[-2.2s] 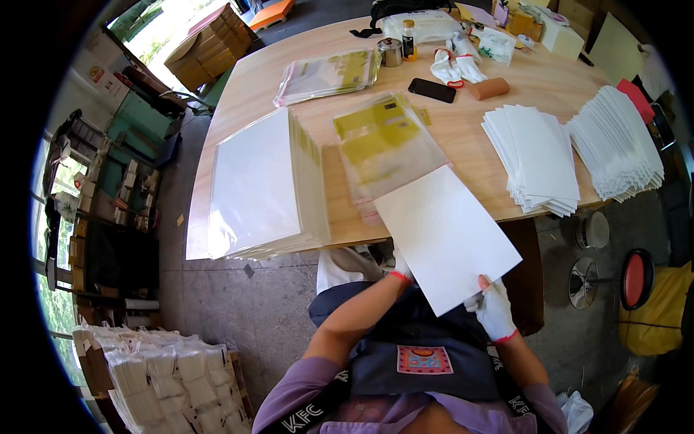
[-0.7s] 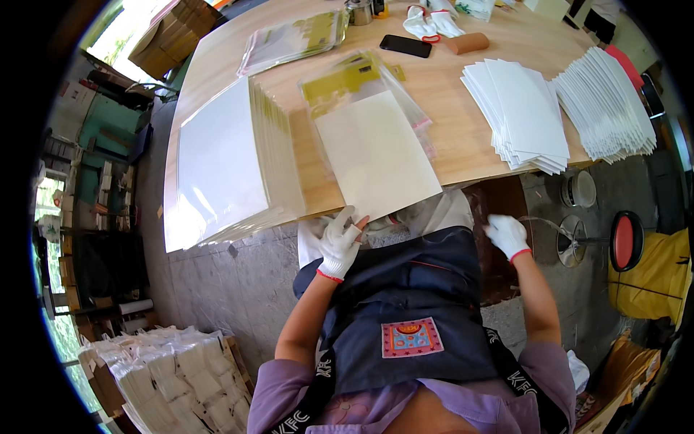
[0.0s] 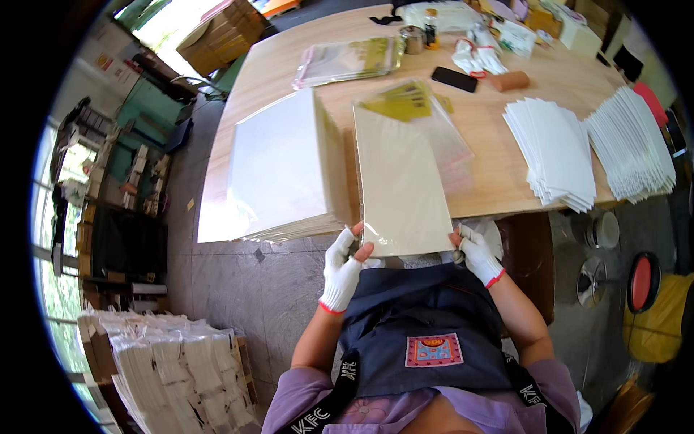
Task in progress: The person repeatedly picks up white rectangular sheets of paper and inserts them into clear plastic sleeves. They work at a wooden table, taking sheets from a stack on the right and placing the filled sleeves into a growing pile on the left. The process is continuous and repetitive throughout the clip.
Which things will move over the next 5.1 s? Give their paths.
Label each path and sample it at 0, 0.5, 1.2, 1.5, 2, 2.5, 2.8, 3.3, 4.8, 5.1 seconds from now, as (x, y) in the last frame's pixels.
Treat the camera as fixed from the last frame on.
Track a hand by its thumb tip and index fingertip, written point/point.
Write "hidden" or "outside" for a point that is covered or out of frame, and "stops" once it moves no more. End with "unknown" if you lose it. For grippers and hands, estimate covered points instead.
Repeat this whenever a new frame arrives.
white paper sheet: (401, 187) (275, 161) stops
clear plastic sleeve: (401, 184) (275, 161) stops
white paper sheet: (561, 150) (561, 150) (569, 152) (551, 166) (549, 166) (474, 227) (470, 219) (462, 226) (419, 180) (417, 178)
clear plastic sleeve: hidden (412, 137) (412, 137) (412, 137) (414, 137) (417, 137) (417, 136) (414, 142) (418, 178) (417, 177)
left hand: (367, 245)/(360, 226) (229, 227)/(220, 210) (377, 241)/(380, 228) (405, 198)/(408, 178) (389, 189)/(393, 179) (381, 188)/(390, 178) (389, 188)/(402, 176) (429, 206)/(429, 196) (386, 251)/(384, 249) (394, 246)/(399, 239)
right hand: (453, 231)/(452, 236) (331, 187)/(347, 204) (550, 188)/(554, 184) (532, 221)/(541, 221) (566, 207)/(566, 205) (515, 258)/(508, 248) (511, 258)/(504, 245) (501, 268)/(495, 260) (545, 284)/(546, 282) (486, 242)/(487, 227)

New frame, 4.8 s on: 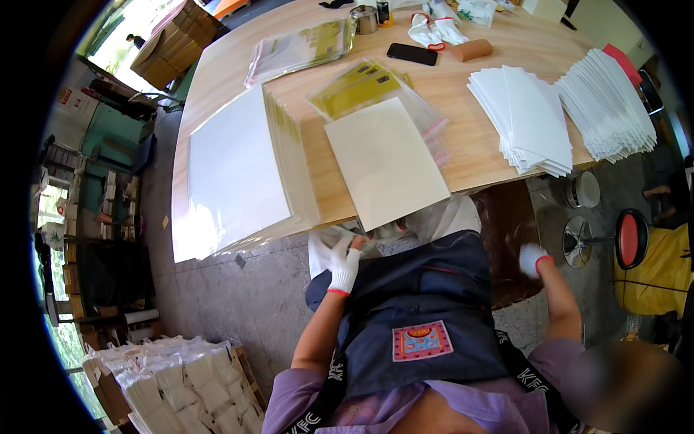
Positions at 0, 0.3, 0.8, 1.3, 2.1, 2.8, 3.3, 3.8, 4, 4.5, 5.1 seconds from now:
white paper sheet: (386, 163) (384, 161) (379, 170) (216, 158) (231, 171) stops
clear plastic sleeve: (385, 161) (384, 160) (378, 170) (214, 159) (231, 171) stops
thin adhesive backing strip: hidden hidden hidden hidden hidden hidden hidden (394, 217) (497, 196) hidden hidden
left hand: (362, 240)/(360, 238) (370, 235)/(373, 227) (354, 225)/(349, 214) (189, 245)/(180, 228) (337, 234)/(340, 229) (413, 234)/(427, 236) (404, 250)/(406, 259) (419, 262)/(418, 270) (407, 266)/(408, 273) (407, 265)/(408, 271) (412, 264)/(412, 269)
right hand: (532, 251)/(533, 249) (466, 218)/(464, 202) (444, 197)/(450, 202) (291, 193)/(300, 208) (453, 188)/(447, 187) (441, 224)/(443, 220) (475, 235)/(475, 230) (411, 235)/(401, 229) (505, 214)/(501, 212) (489, 219)/(488, 217) (521, 205)/(519, 208)

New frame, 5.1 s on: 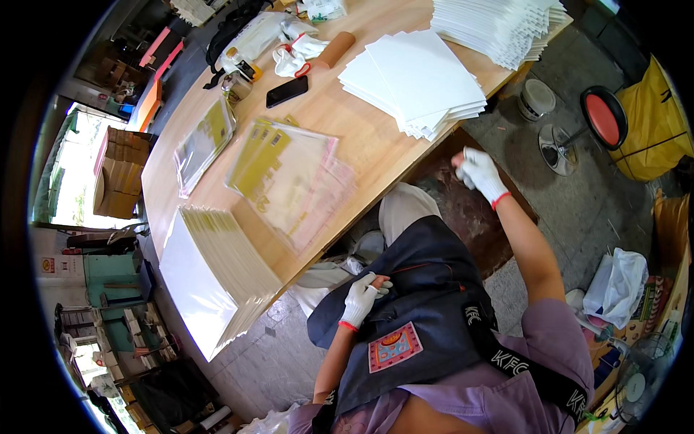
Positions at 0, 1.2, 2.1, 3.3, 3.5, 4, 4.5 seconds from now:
white paper sheet: (424, 76) (419, 90) (392, 211) (342, 210) (316, 194) (312, 197) (315, 200)
clear plastic sleeve: (284, 179) (284, 179) (282, 174) (331, 201) (314, 195) (309, 199) (312, 202)
left hand: (380, 278)/(386, 280) (320, 233)/(313, 220) (301, 235)/(300, 225) (373, 237)/(376, 227) (365, 240)/(370, 236) (339, 263)/(347, 260) (342, 268)/(344, 263)
right hand: (458, 166)/(458, 169) (481, 110)/(470, 119) (455, 209)/(445, 199) (403, 223)/(396, 224) (379, 214)/(369, 216) (349, 261)/(348, 253) (491, 189)/(497, 187)

